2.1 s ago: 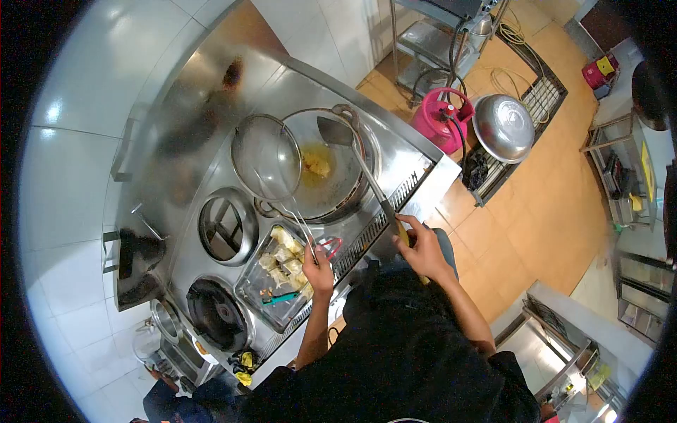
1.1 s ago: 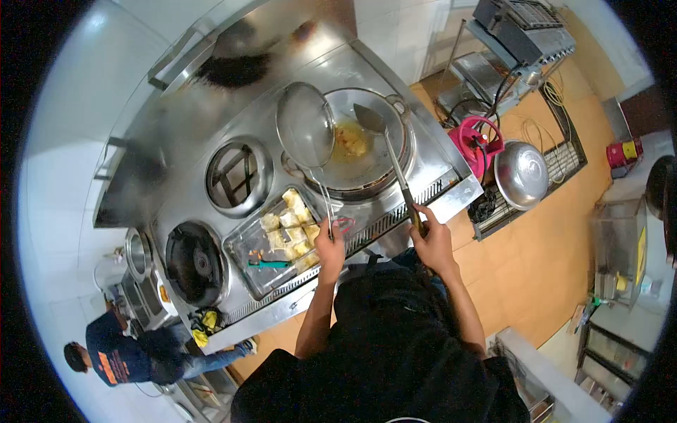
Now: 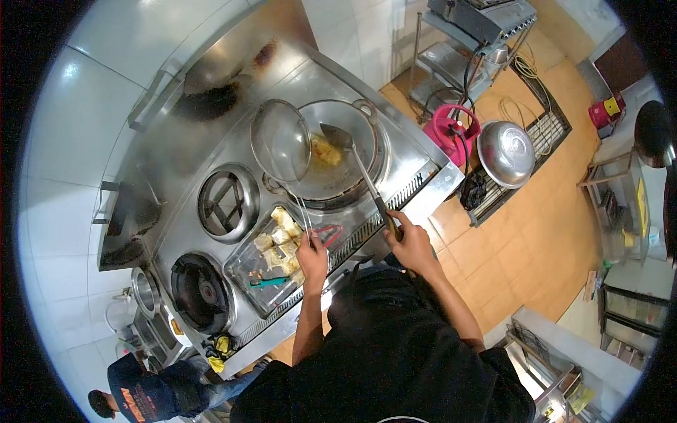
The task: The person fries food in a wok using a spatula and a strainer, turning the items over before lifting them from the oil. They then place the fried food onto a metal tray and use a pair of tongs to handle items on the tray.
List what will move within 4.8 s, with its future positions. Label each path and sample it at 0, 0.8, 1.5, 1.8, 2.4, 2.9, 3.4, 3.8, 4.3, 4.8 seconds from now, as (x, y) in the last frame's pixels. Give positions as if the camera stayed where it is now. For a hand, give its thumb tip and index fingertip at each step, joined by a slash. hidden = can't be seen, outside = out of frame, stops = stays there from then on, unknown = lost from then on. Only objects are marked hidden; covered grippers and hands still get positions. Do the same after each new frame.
wire mesh strainer: (284, 150) (267, 161) (269, 158) (270, 158) (265, 161) (266, 160) (268, 158) (268, 160) (267, 164) (269, 166)
long metal spatula with wooden handle: (368, 182) (356, 182) (354, 180) (370, 164) (365, 158) (356, 168) (367, 159) (354, 169) (364, 161) (364, 162)
golden fried food piece: (327, 152) (306, 162) (316, 165) (319, 160) stops
right hand: (389, 230)/(392, 209) (385, 229)/(386, 209) (385, 224)/(385, 205) (395, 209)/(396, 190) (391, 207)/(390, 187) (381, 204)/(380, 189) (385, 202)/(387, 186) (377, 206)/(377, 192) (385, 201)/(385, 186) (384, 201)/(385, 186)

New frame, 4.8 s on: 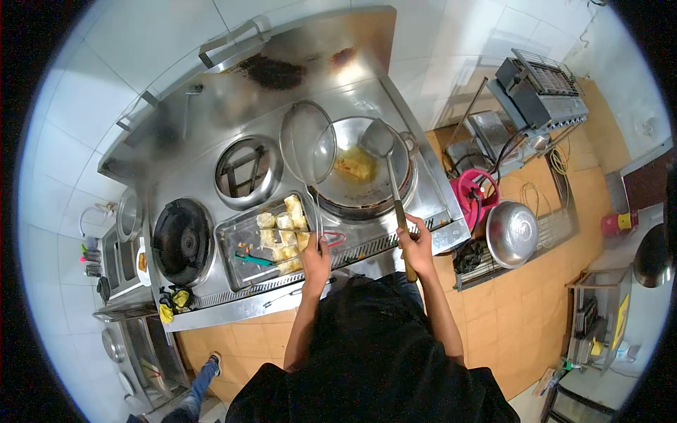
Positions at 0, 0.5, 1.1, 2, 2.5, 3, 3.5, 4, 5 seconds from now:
wire mesh strainer: (309, 153) (312, 152) (312, 153) (326, 153) (325, 153) (325, 152) (320, 155) (320, 159) (325, 159)
long metal spatula with wooden handle: (395, 186) (394, 186) (386, 192) (377, 183) (383, 181) (389, 189) (392, 190) (391, 193) (386, 196)

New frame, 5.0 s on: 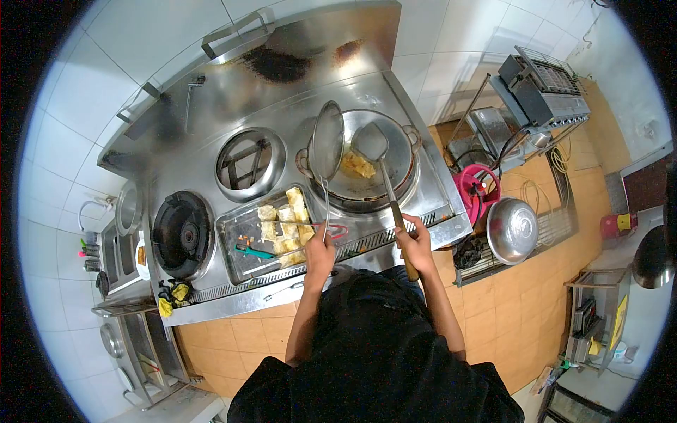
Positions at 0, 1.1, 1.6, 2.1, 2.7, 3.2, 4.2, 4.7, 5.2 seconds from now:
wire mesh strainer: (328, 151) (323, 148) (324, 148) (323, 148) (324, 146) (329, 151) (346, 156) (365, 178) (351, 155)
long metal spatula with wooden handle: (389, 188) (390, 183) (391, 182) (393, 183) (398, 181) (398, 189) (418, 209) (440, 206) (439, 198)
left hand: (327, 233)/(326, 219) (324, 232)/(323, 219) (326, 233)/(324, 220) (325, 234)/(324, 222) (327, 233)/(323, 222) (333, 235)/(330, 223) (341, 249)/(338, 232) (343, 255)/(336, 237) (344, 240)/(337, 225)
right hand: (396, 227)/(400, 214) (398, 229)/(404, 212) (400, 229)/(404, 212) (400, 229)/(405, 213) (404, 229)/(410, 212) (407, 233)/(410, 218) (429, 261)/(434, 242) (442, 260)/(449, 242) (452, 256)/(458, 236)

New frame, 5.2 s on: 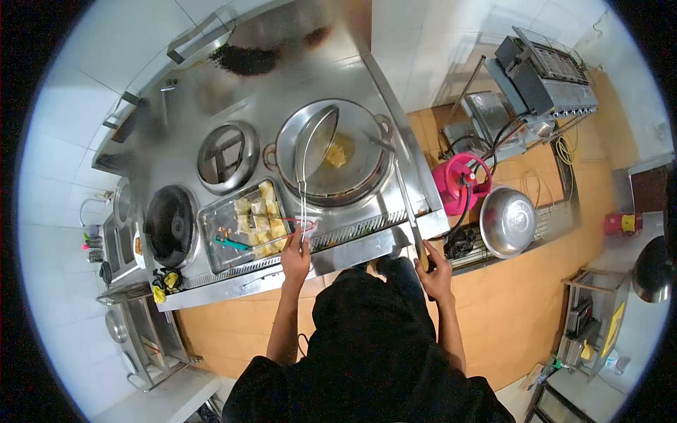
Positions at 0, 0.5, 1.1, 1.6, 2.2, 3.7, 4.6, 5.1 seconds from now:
wire mesh strainer: (315, 149) (318, 172) (317, 181) stops
left hand: (305, 237)/(299, 221) (296, 257)/(290, 240) (288, 257)/(281, 242) (294, 254)/(283, 243) stops
right hand: (417, 258)/(425, 238) (450, 238)/(451, 220) (443, 228)/(446, 214) stops

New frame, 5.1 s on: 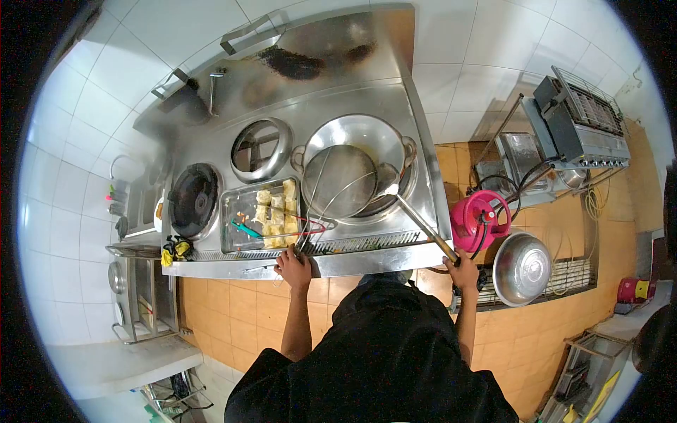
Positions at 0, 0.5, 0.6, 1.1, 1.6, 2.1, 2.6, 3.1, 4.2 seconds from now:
left hand: (303, 253)/(291, 243) (305, 252)/(292, 243) (304, 252)/(292, 242) (307, 251)/(292, 241) (307, 251)/(291, 242) (305, 251)/(289, 242) (304, 246)/(291, 237) (295, 215)/(299, 219) (296, 220)/(302, 218)

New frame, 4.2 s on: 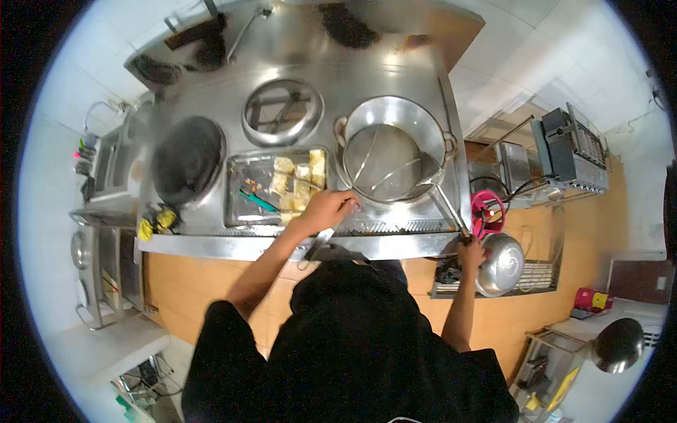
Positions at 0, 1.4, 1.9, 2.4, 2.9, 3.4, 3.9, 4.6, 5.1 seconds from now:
wire mesh strainer: (379, 167) (379, 167) (379, 167) (383, 164) (368, 135) (367, 130) (368, 117) (362, 119) (364, 123)
long metal spatula with wooden handle: (446, 201) (445, 205) (443, 203) (442, 197) (445, 180) (446, 179) (434, 175) (429, 172) (424, 171)
left hand: (351, 198)/(356, 196) (329, 233)/(324, 221) (329, 243)/(319, 229) (328, 237)/(321, 233) (347, 222)/(342, 225) (353, 219)/(346, 218) (360, 205)/(353, 212) (364, 208)/(354, 214) (367, 210)/(357, 215)
right hand: (459, 241)/(473, 233) (460, 240)/(472, 234) (460, 234)/(474, 223) (461, 232)/(468, 228) (456, 215)/(457, 217) (447, 204)/(446, 205) (437, 204)/(438, 208) (431, 199)/(430, 201) (427, 196)/(428, 199)

